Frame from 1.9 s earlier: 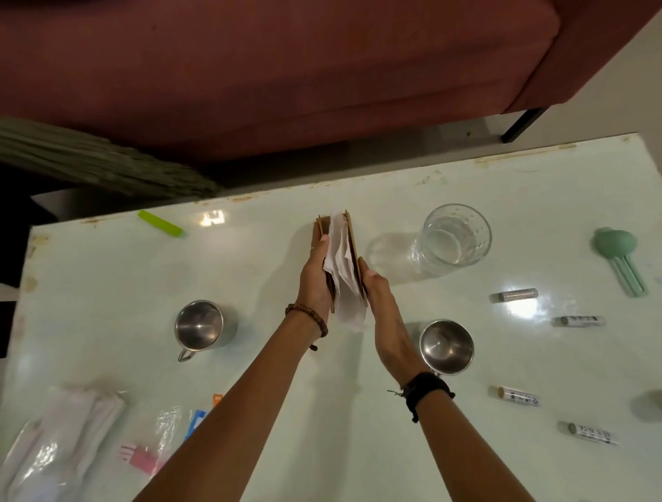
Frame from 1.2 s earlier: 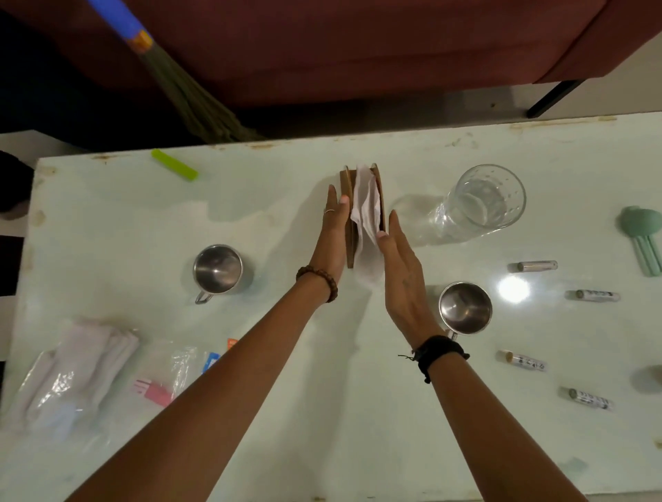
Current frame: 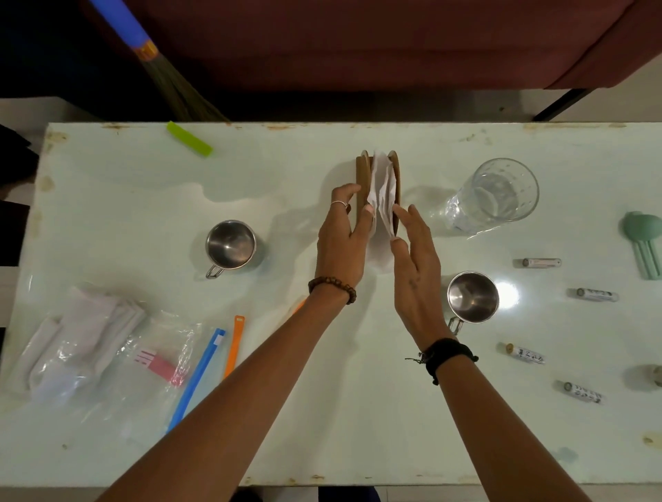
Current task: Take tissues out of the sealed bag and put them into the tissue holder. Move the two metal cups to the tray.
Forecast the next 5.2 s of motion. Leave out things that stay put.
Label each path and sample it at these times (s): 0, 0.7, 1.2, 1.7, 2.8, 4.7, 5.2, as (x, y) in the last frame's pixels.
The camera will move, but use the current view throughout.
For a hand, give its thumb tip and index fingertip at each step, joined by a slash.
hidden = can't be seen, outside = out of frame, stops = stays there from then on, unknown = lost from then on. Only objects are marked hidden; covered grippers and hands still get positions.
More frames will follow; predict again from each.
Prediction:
white tissues: (383, 191) (383, 170) (381, 183) (380, 180) (383, 205) stops
small steel cup: (231, 245) (231, 245) (231, 245) (231, 245) (231, 245) outside outside
small steel cup: (473, 297) (473, 297) (473, 297) (473, 297) (473, 297) outside outside
left hand: (366, 203)/(361, 183) (385, 183)/(382, 175) (373, 188)/(375, 173) (379, 198)/(368, 175) (215, 302)/(188, 266) outside unknown
right hand: (396, 236)/(397, 205) (394, 214)/(384, 183) (397, 217)/(389, 190) (398, 223)/(411, 189) (275, 345)/(281, 316) outside outside

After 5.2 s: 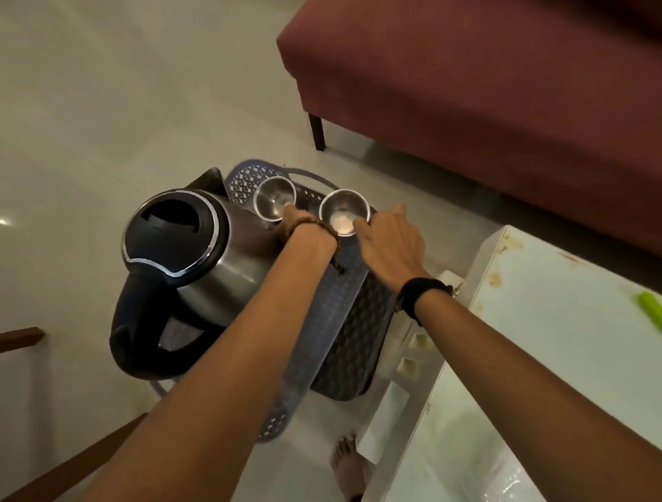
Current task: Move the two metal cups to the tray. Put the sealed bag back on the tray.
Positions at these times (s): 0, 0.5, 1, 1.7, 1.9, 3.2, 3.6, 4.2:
small steel cup: (312, 220) (278, 196) stops
small steel cup: (344, 212) (329, 221) stops
clear zip bag with blue seal: (502, 476) (502, 476) (502, 476) (516, 486) outside (651, 452) (484, 339) (332, 220)
right hand: (362, 214)/(369, 239) (359, 220)/(355, 235) outside/(636, 493) outside outside outside (604, 411)/(575, 394) (376, 211)/(355, 196)

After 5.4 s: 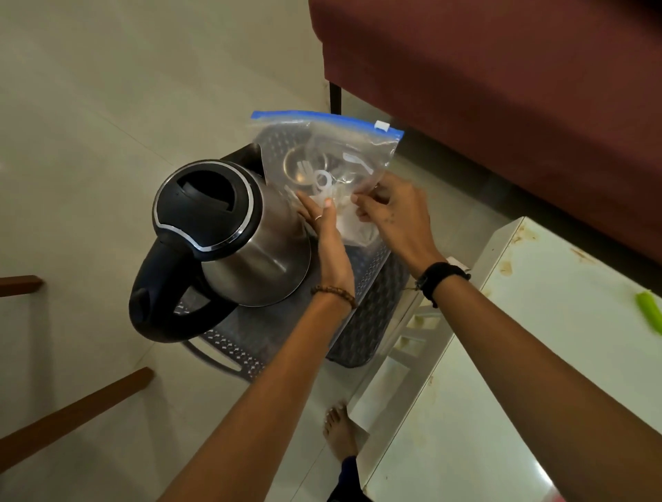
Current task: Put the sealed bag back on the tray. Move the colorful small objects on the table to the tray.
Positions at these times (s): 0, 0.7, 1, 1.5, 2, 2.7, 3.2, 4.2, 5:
clear zip bag with blue seal: (326, 174) (311, 169) (303, 168) (314, 186) stops
lime green bag clip: (651, 311) (651, 311) (651, 311) (651, 311) (658, 313) (622, 366) (413, 371) (297, 322) (297, 322)
pink bag clip: outside outside outside outside outside outside (483, 378) (316, 317) (316, 317)
left hand: (318, 201)/(308, 192) (305, 194)/(298, 188) (320, 207)/(299, 199) (616, 371)/(630, 360) (645, 364)/outside (630, 362)/(625, 348) (409, 354)/(417, 348) (584, 478)/(582, 478) outside
right hand: (356, 194)/(355, 194) (345, 214)/(345, 222) (377, 229)/(376, 216) (627, 418)/(620, 414) outside/(620, 494) outside/(600, 499) (483, 373)/(523, 356) (610, 467)/(613, 457) outside

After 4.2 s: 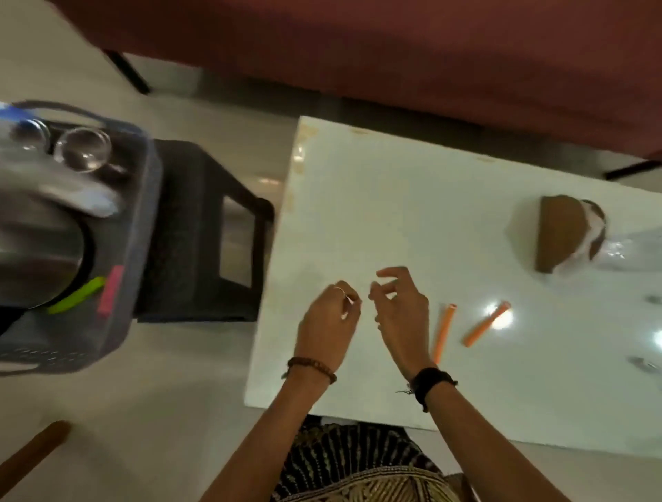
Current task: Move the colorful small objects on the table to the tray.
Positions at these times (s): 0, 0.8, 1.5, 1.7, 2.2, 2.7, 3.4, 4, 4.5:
orange bag clip: (444, 333) (443, 328) (68, 283) (70, 269) hidden hidden hidden (94, 267) (94, 267)
orange bag clip: (486, 324) (468, 317) (96, 276) (92, 296) stops
white battery: (647, 365) (647, 365) (647, 365) (647, 365) (647, 365) (647, 365) outside (229, 277) (92, 309)
white battery: hidden outside outside outside outside outside outside (271, 291) hidden
left hand: (358, 300)/(359, 301) (435, 350)/(431, 346) (60, 317)/(52, 319) (69, 311)/(64, 315) (445, 353)/(451, 357) outside outside (231, 276)/(235, 276) (86, 309)/(73, 309)
right hand: (373, 283)/(376, 275) (460, 334)/(458, 341) (59, 316)/(76, 332) (87, 308)/(96, 313) (456, 340)/(452, 343) outside outside (266, 292)/(275, 276) (80, 303)/(85, 298)

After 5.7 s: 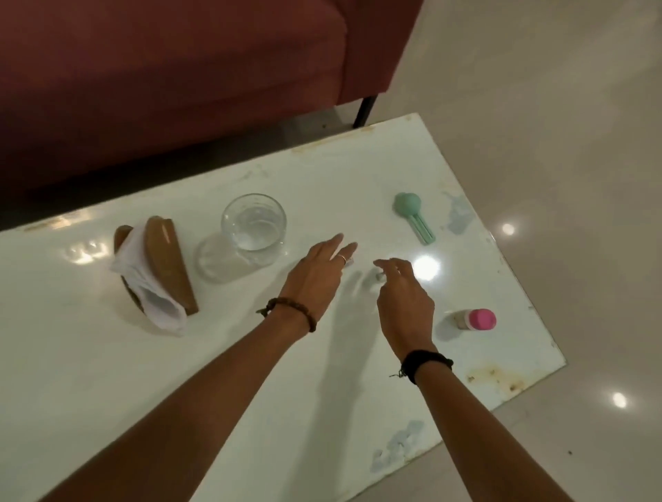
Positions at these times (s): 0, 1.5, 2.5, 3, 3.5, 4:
white battery: (382, 275) outside hidden hidden hidden hidden
mint green measuring spoons: (412, 214) (412, 214) (412, 214) (412, 214) (398, 282) outside
small bottle with pink cap: (474, 320) (474, 320) (474, 320) (474, 320) (453, 329) outside
left hand: (335, 263)/(353, 235) outside (284, 354)/(280, 377) (402, 237)/(436, 207) (373, 285)/(373, 284) outside
right hand: (396, 291)/(378, 261) outside (334, 358)/(331, 367) (452, 323)/(489, 329) (434, 322)/(445, 322) outside

